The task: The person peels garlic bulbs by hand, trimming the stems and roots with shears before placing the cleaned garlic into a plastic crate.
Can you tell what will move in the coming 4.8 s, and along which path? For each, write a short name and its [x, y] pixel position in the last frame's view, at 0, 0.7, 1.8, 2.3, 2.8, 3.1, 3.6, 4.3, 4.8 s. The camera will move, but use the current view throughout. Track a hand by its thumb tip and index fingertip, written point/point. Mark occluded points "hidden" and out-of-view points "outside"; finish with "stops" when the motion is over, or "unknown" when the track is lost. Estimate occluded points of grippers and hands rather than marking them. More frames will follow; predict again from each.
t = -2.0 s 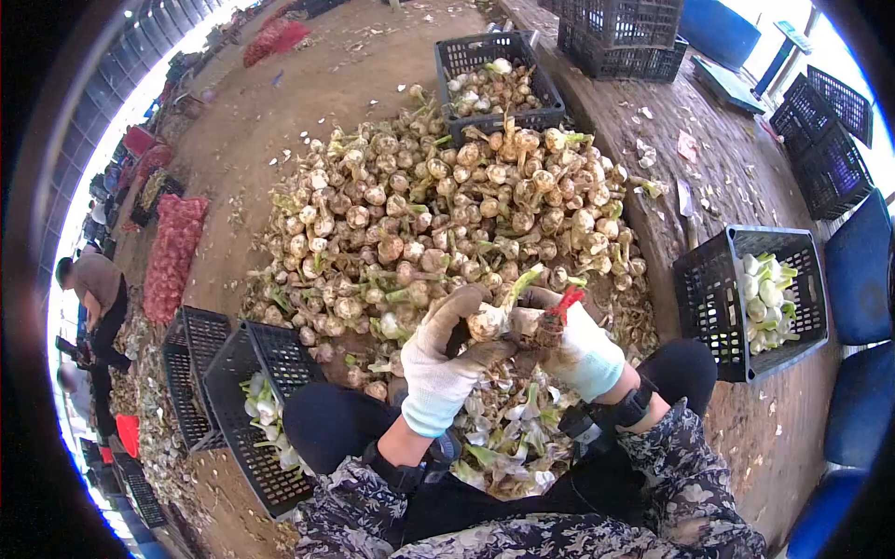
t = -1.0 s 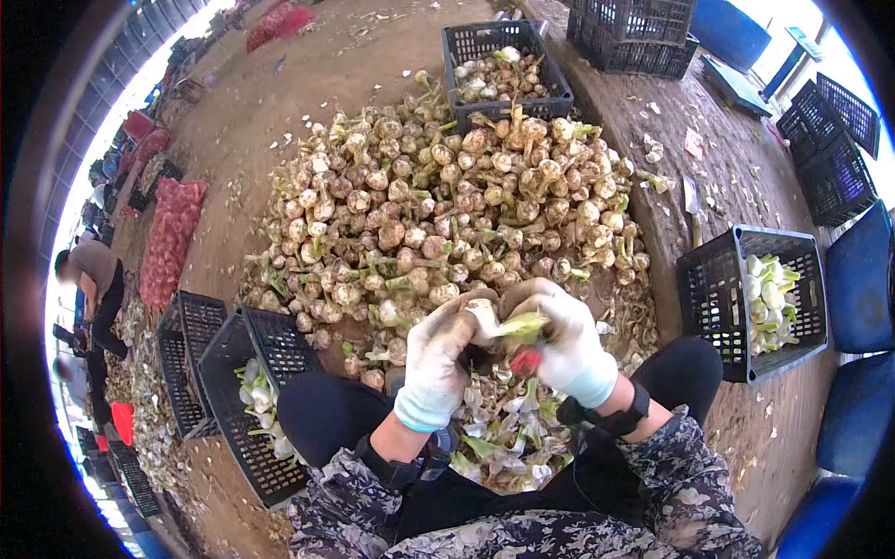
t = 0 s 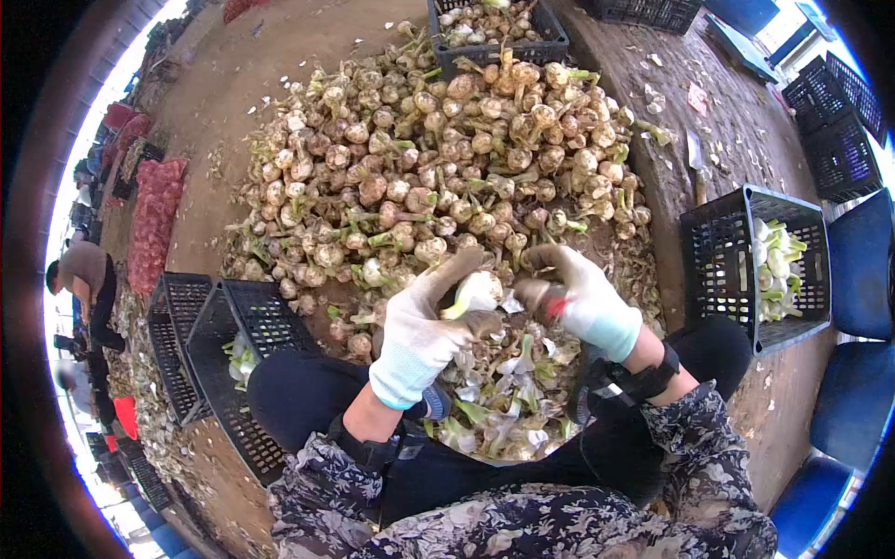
small knife with red-wrapped handle: [548, 305] [562, 294] [480, 327] [489, 286] [503, 309] [507, 312] [503, 300] [506, 291] [478, 317]
small garlic bulb with thin yellow-green stem: [478, 292] [484, 290] [437, 304] [415, 311] [420, 321] [425, 318] [417, 323] [396, 317] [406, 313]
left hand: [496, 326]/[472, 256] [491, 311]/[478, 262] [408, 264]/[434, 241] [395, 279]/[405, 242] [407, 282]/[397, 235] [416, 283]/[401, 231] [415, 285]/[387, 234] [369, 288]/[375, 230] [396, 284]/[408, 238]
right hand: [523, 293]/[531, 268] [522, 283]/[519, 278] [449, 306]/[455, 297] [462, 281]/[465, 281] [453, 305]/[447, 302] [457, 316]/[460, 305] [468, 304]/[461, 285] [466, 279]/[450, 293] [433, 313]/[433, 287]

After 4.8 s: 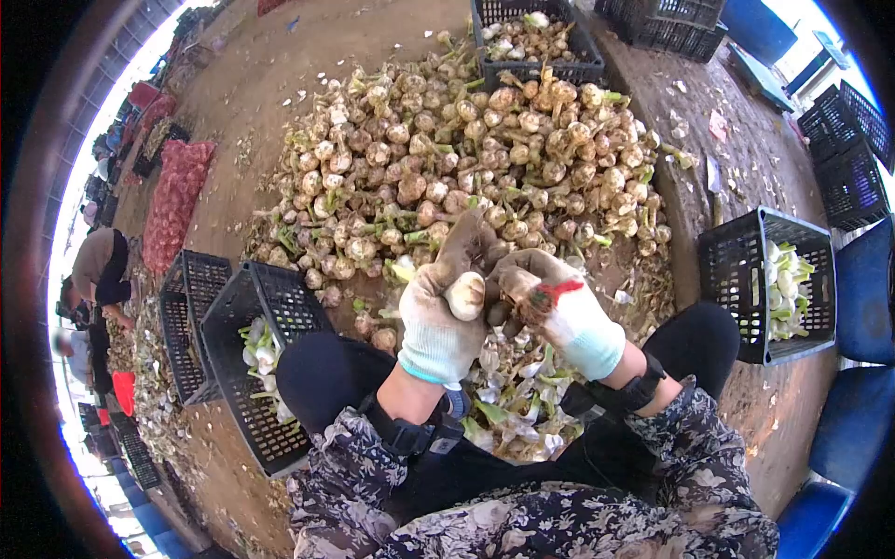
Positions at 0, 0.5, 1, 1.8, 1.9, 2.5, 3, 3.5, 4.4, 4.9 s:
small knife with red-wrapped handle: [538, 299] [611, 122] [612, 171] [605, 278] [580, 280] [568, 291] [553, 285] [528, 305] [620, 322] [670, 334]
small garlic bulb with thin yellow-green stem: [466, 295] [548, 100] hidden hidden hidden hidden hidden hidden hidden hidden
large garlic bulb with long dry stem: hidden hidden hidden [476, 247] [499, 252] [504, 270] [493, 257] [499, 271] [536, 350] [544, 373]
left hand: [462, 265]/[471, 226] [363, 247]/[368, 233] [353, 253]/[348, 240] [478, 255]/[476, 226] [511, 274]/[489, 227] [528, 304]/[491, 241] [488, 259]/[482, 234] [508, 283]/[508, 252] [522, 344]/[541, 309] [532, 384]/[566, 332]
right hand: [501, 291]/[496, 270] [565, 170]/[558, 157] [471, 308]/[465, 286] [574, 245]/[565, 239] [559, 257]/[547, 253] [538, 271]/[536, 268] [525, 281]/[522, 263] [550, 286]/[536, 257] [578, 328]/[565, 304] [627, 331]/[611, 308]

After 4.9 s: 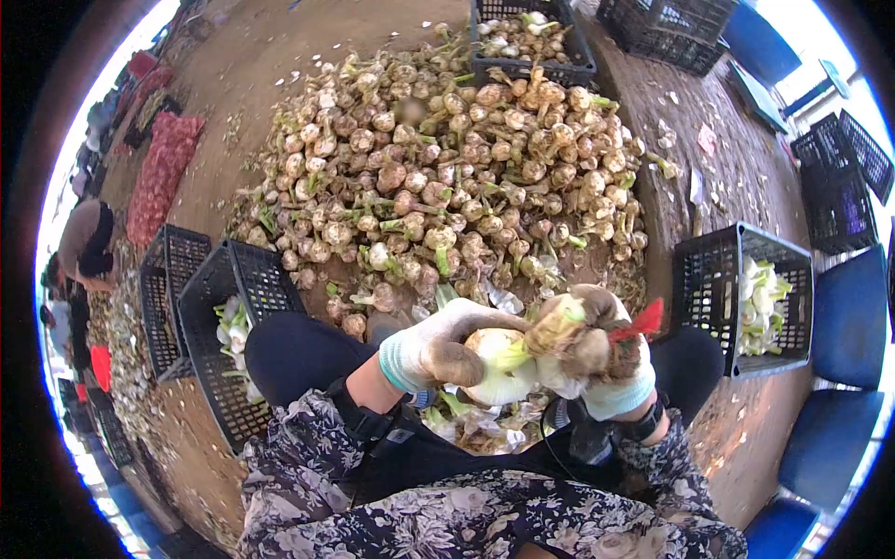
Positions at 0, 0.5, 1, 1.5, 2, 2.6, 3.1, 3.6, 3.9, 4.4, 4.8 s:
small knife with red-wrapped handle: [625, 338] [629, 276] [557, 282] [547, 299] [528, 302] [563, 262] [528, 298] [516, 299] [558, 263] [505, 316] [489, 320]
large garlic bulb with long dry stem: [496, 366] [491, 280] [461, 276] [496, 287] [489, 286] [481, 291] [480, 290] [463, 299] [459, 281] [452, 306] [432, 293]
left hand: [482, 376]/[524, 328] [462, 284]/[505, 257] [477, 309]/[469, 227] [504, 318]/[501, 249] [498, 311]/[496, 254] [487, 327]/[486, 251] [474, 305]/[484, 248] [457, 272]/[454, 229] [448, 258]/[446, 229] [434, 268]/[443, 229] [416, 250]/[445, 239]
right hand: [580, 332]/[567, 308] [630, 278]/[583, 258] [548, 265]/[545, 244] [517, 276]/[524, 261] [528, 287]/[530, 272] [526, 261]/[520, 263] [501, 287]/[497, 280] [487, 291]/[486, 279] [514, 258]/[498, 257] [489, 287]/[494, 269] [465, 291]/[465, 251]

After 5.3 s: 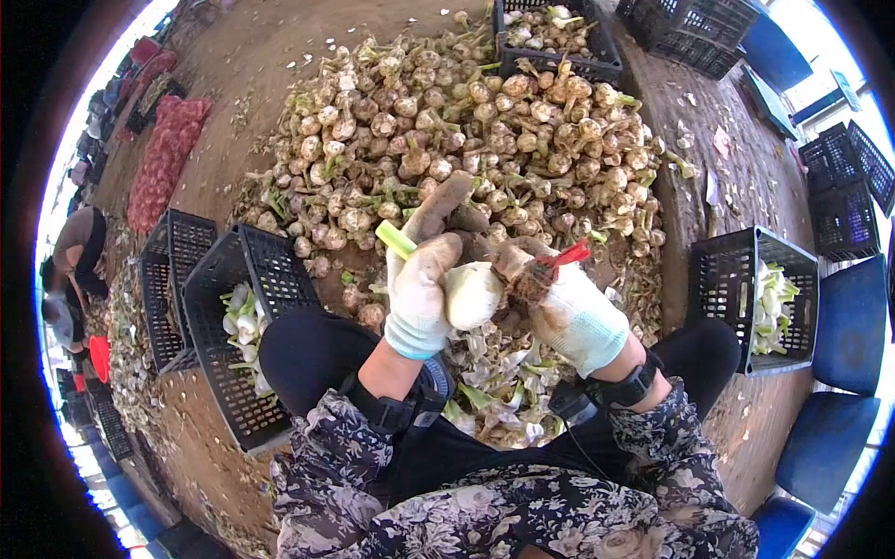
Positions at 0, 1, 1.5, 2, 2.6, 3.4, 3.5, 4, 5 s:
small knife with red-wrapped handle: [541, 271] [509, 300] [539, 316] [487, 244] [616, 267] [598, 259] [544, 300] [644, 255] [599, 276]
large garlic bulb with long dry stem: [473, 293] [463, 280] [513, 290] hidden hidden hidden hidden hidden hidden
large garlic bulb with thick green stem: hidden hidden hidden hidden [528, 263] [540, 245] [519, 258] [551, 260] [541, 275]
left hand: [451, 245]/[457, 192] [439, 234]/[459, 219] [498, 238]/[476, 209] [402, 198]/[402, 188] [515, 241]/[529, 232] [562, 253]/[519, 195] [494, 217]/[528, 227] [540, 252]/[552, 244] [552, 299]/[541, 237]
right hand: [520, 295]/[495, 253] [494, 284]/[494, 261] [508, 290]/[515, 246] [469, 276]/[481, 271] [595, 240]/[593, 209] [582, 254]/[570, 242] [546, 286]/[549, 256] [636, 239]/[594, 238] [574, 261]/[568, 254]

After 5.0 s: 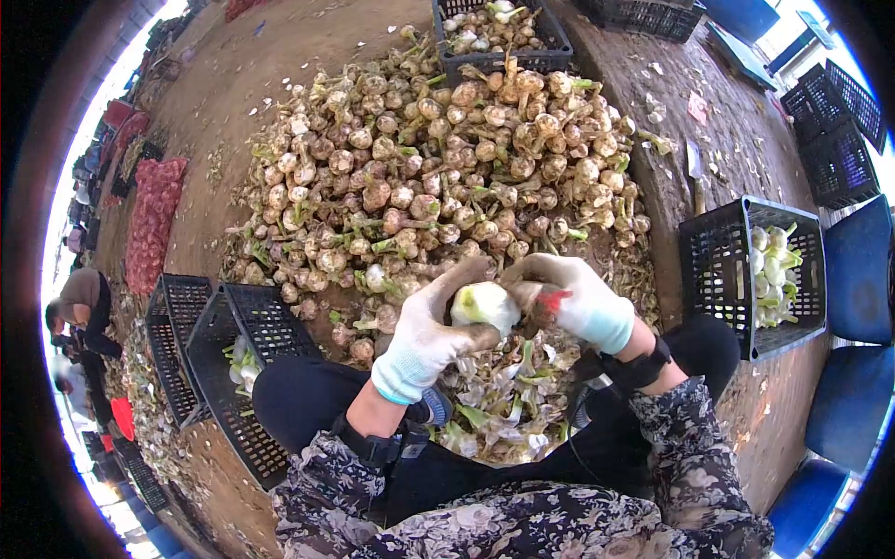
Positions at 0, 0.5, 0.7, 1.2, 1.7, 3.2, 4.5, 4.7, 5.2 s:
small knife with red-wrapped handle: [547, 302] [584, 260] [534, 318] [525, 342] [521, 315] hidden [544, 305] [537, 301] [531, 310]
large garlic bulb with thick green stem: [485, 309] [479, 309] [479, 304] [470, 314] [466, 313] hidden [793, 266] stops
left hand: [495, 335]/[481, 268] [482, 352]/[486, 267] [473, 318]/[463, 255] [446, 276]/[449, 249] [445, 285]/[453, 245] [429, 284]/[425, 259] [511, 308]/[475, 257] [501, 298]/[482, 258] [486, 294]/[478, 260]
right hand: [512, 293]/[513, 281] [550, 266]/[533, 252] [499, 308]/[505, 281] [485, 322]/[492, 298] [497, 300]/[492, 283] [487, 282]/[490, 269] [516, 281]/[512, 262] stops

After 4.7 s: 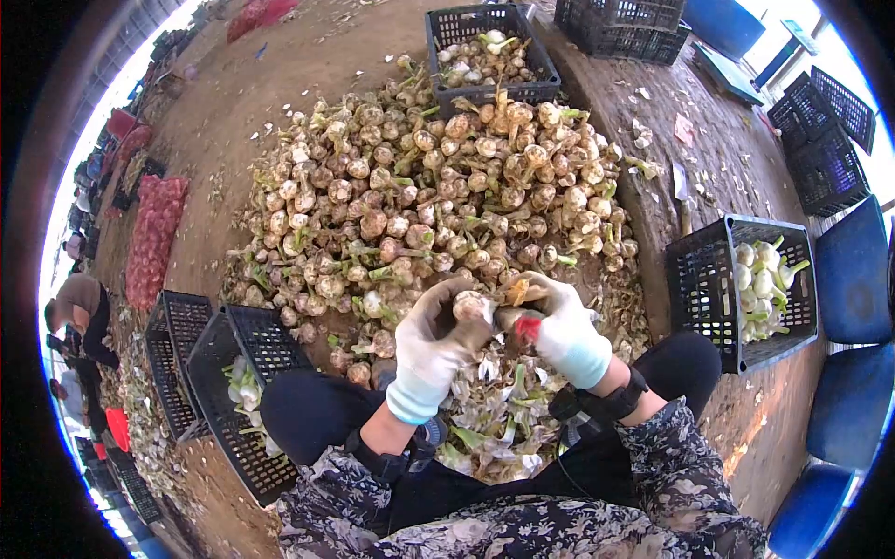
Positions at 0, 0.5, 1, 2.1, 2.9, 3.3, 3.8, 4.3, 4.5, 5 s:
small knife with red-wrapped handle: [520, 324] [515, 332] [572, 289] [546, 320] [506, 334] [468, 380] [492, 317] [454, 272] [421, 377] [505, 344]
small garlic bulb with brown papery top: [473, 307] [471, 308] [488, 303] [489, 324] [435, 328] [435, 338] [206, 396] hidden hidden hidden
small brown garlic bulb with long stem: hidden hidden hidden hidden hidden hidden hidden [432, 292] [396, 331] [454, 330]
left hand: [487, 322]/[470, 286] [474, 318]/[467, 287] [466, 300]/[483, 279] [497, 346]/[490, 299] [411, 298]/[437, 267] [422, 296]/[445, 278] [193, 390]/[185, 366] [334, 354]/[334, 331] [374, 335]/[395, 322] [465, 360]/[437, 301]
right hand: [501, 316]/[497, 297] [500, 311]/[500, 292] [548, 290]/[531, 284] [516, 310]/[521, 301] [529, 348]/[523, 342] [459, 395]/[444, 377] [502, 315]/[505, 309] [441, 286]/[433, 287] [405, 343]/[411, 306] [478, 323]/[476, 309]

